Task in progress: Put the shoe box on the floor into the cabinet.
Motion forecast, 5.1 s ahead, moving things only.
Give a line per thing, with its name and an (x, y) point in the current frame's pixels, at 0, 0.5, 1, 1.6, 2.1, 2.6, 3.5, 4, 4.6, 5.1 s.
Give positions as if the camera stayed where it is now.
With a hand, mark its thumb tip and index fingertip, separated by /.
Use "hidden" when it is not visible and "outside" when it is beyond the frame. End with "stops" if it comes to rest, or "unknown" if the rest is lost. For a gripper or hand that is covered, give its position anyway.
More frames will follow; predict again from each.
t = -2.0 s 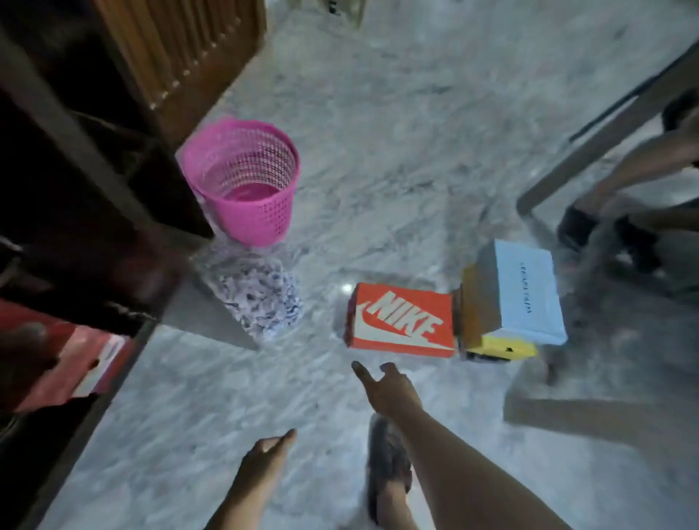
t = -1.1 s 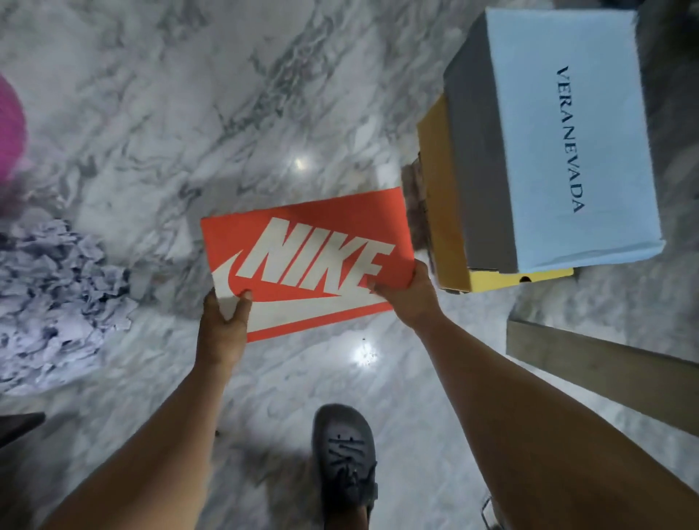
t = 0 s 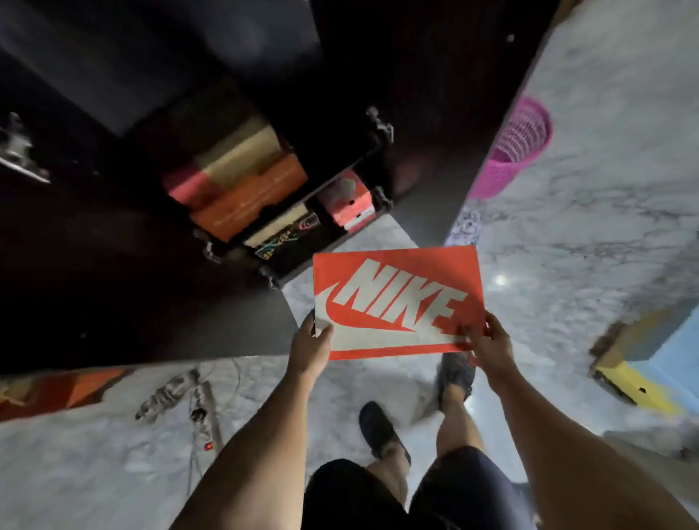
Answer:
red Nike shoe box: (399, 302) (252, 182) (199, 117) (186, 119) stops
light blue Veranevada shoe box: (675, 361) (675, 361) (675, 361) (675, 361) (675, 361) (675, 361) (695, 347) (625, 330) (391, 232) (320, 122)
left hand: (332, 323)/(327, 310) (178, 249)/(160, 253) (157, 169)/(138, 174) (172, 162)/(162, 181) (377, 199)/(364, 190) (672, 291)/(646, 266) (688, 351)/(667, 341) (594, 341)/(592, 329) (372, 273)/(364, 258) (315, 163)/(308, 158)
right hand: (465, 325)/(470, 315) (324, 175)/(338, 158) (251, 101)/(264, 89) (251, 80)/(291, 71) (427, 192)/(455, 184) outside outside (632, 363)/(640, 364) (408, 255)/(421, 244) (351, 143)/(359, 120)

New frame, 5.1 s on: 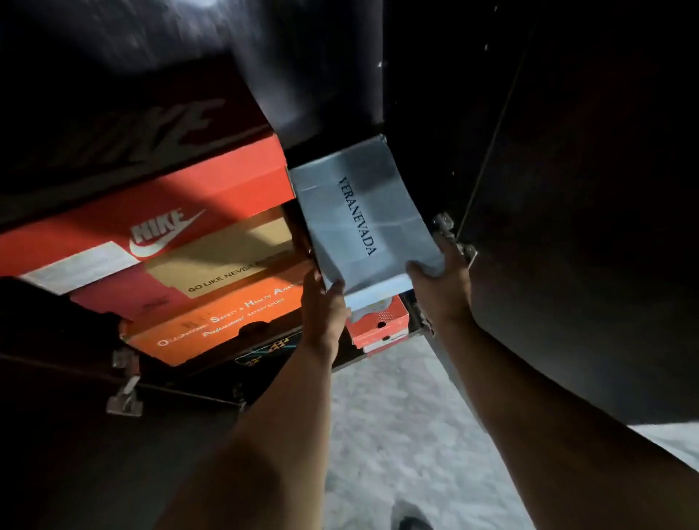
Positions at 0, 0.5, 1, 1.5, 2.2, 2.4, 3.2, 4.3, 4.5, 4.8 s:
light blue Veranevada shoe box: (364, 222) (363, 204) (383, 231) stops
yellow Lace Lynelle shoe box: hidden hidden hidden hidden outside outside outside (356, 153) (345, 123) (341, 116)
left hand: (343, 280)/(333, 269) (342, 265)/(327, 259) (366, 332)/(366, 361) outside outside outside outside (353, 263)/(324, 248) (351, 245)/(331, 228) (354, 219)/(337, 218)
right hand: (408, 264)/(426, 232) (403, 278)/(402, 232) (424, 366)/(448, 334) outside outside outside outside (402, 261)/(429, 239) (388, 224)/(417, 200) (387, 198)/(428, 187)

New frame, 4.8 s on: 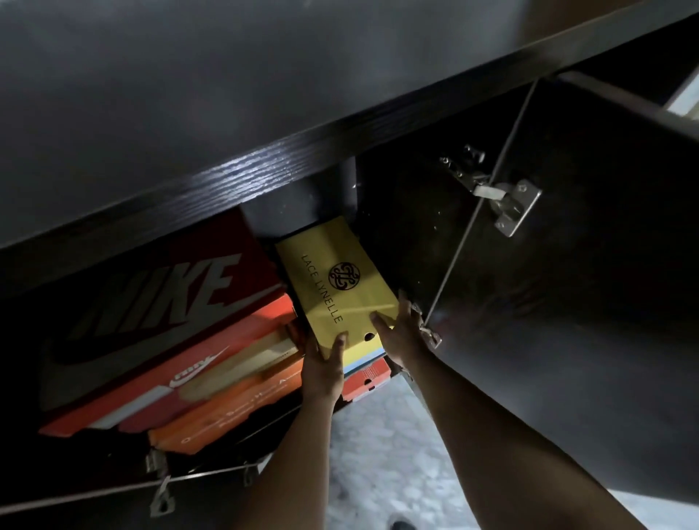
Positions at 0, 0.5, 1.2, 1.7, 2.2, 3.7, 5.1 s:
yellow Lace Lynelle shoe box: (336, 286) (292, 449) stops
black Skechers GoWalk shoe box: outside outside outside outside outside (352, 303) hidden
left hand: (345, 334)/(330, 326) outside outside outside outside (361, 372)/(334, 339) unknown
right hand: (369, 311)/(400, 292) outside outside outside outside (380, 350)/(397, 318) unknown

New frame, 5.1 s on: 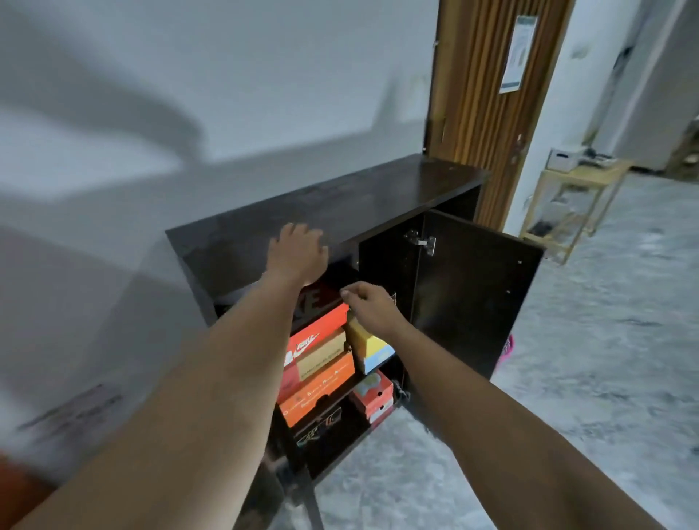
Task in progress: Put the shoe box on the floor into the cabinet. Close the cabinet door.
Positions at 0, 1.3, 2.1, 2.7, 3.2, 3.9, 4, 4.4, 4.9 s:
dark brown cabinet door: (282, 481) (315, 380) (312, 354) (312, 354) (312, 354) (312, 354) (312, 354) (312, 354) hidden
dark brown cabinet door: (470, 301) (470, 301) (463, 333) (448, 338) (396, 328) (405, 384) stops
left hand: (324, 248)/(317, 236) (283, 269)/(280, 254) (328, 255)/(318, 228) (340, 254)/(331, 221) (339, 254)/(330, 221) (418, 253)/(414, 238) (450, 275)/(444, 261) (503, 376)/(493, 366) (457, 422)/(458, 403)
right hand: (344, 293)/(340, 294) (362, 296)/(369, 307) (440, 222)/(443, 223) (471, 274)/(464, 283) (369, 266)/(368, 266) (441, 291)/(459, 279) (474, 305)/(493, 292) (535, 373)/(549, 374) (471, 432)/(478, 425)

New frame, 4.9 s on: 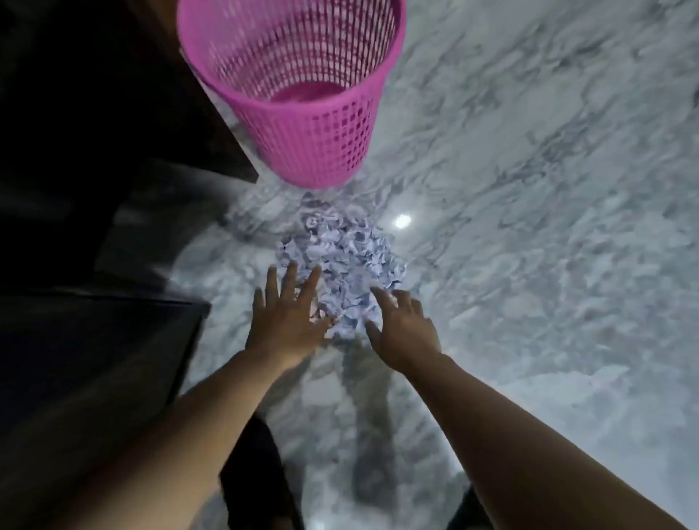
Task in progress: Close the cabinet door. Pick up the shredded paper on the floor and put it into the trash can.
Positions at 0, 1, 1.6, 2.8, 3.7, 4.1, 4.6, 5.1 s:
crumpled shredded white paper: (341, 269) (352, 294) (311, 31) (344, 292) (360, 296) (365, 254) (352, 288) (352, 288)
left hand: (327, 316)/(314, 265) (365, 272)/(343, 258) outside/(244, 1) (321, 348)/(310, 279) (366, 297)/(343, 292) (347, 204)/(335, 224) outside (329, 258)/(325, 224)
right hand: (366, 320)/(375, 285) (387, 257)/(386, 263) outside (361, 332)/(380, 293) (397, 296)/(396, 299) (392, 221)/(395, 229) outside (420, 214)/(415, 200)

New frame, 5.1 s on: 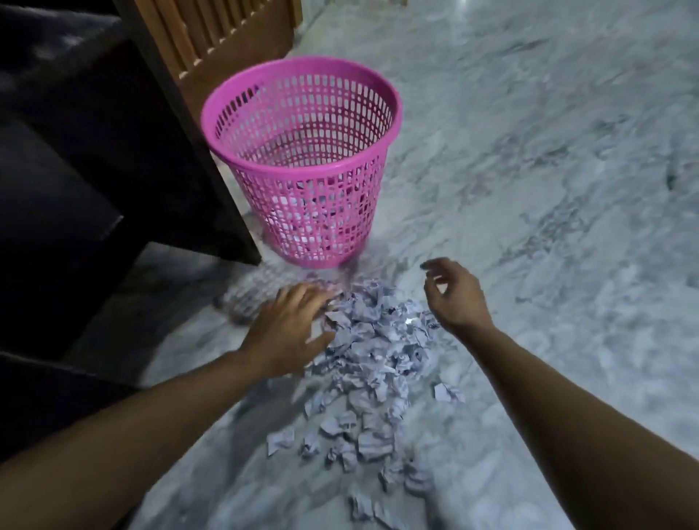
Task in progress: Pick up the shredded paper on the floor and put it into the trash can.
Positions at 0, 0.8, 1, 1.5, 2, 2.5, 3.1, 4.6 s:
crumpled shredded white paper: (369, 366) (369, 391) (374, 376) (355, 210) (375, 399) (375, 399) (384, 384) (380, 370)
left hand: (333, 331)/(328, 294) (365, 361)/(359, 344) (367, 352)/(350, 341) (327, 187)/(306, 205) (295, 93)/(286, 73) (334, 518)/(321, 400) (352, 418)/(357, 407) (306, 230)/(294, 196)
right hand: (430, 281)/(422, 267) (392, 342)/(395, 331) (400, 332)/(403, 330) (389, 183)/(386, 209) (352, 33)/(368, 25) outside/(394, 445) (386, 443)/(388, 421) (387, 151)/(385, 139)

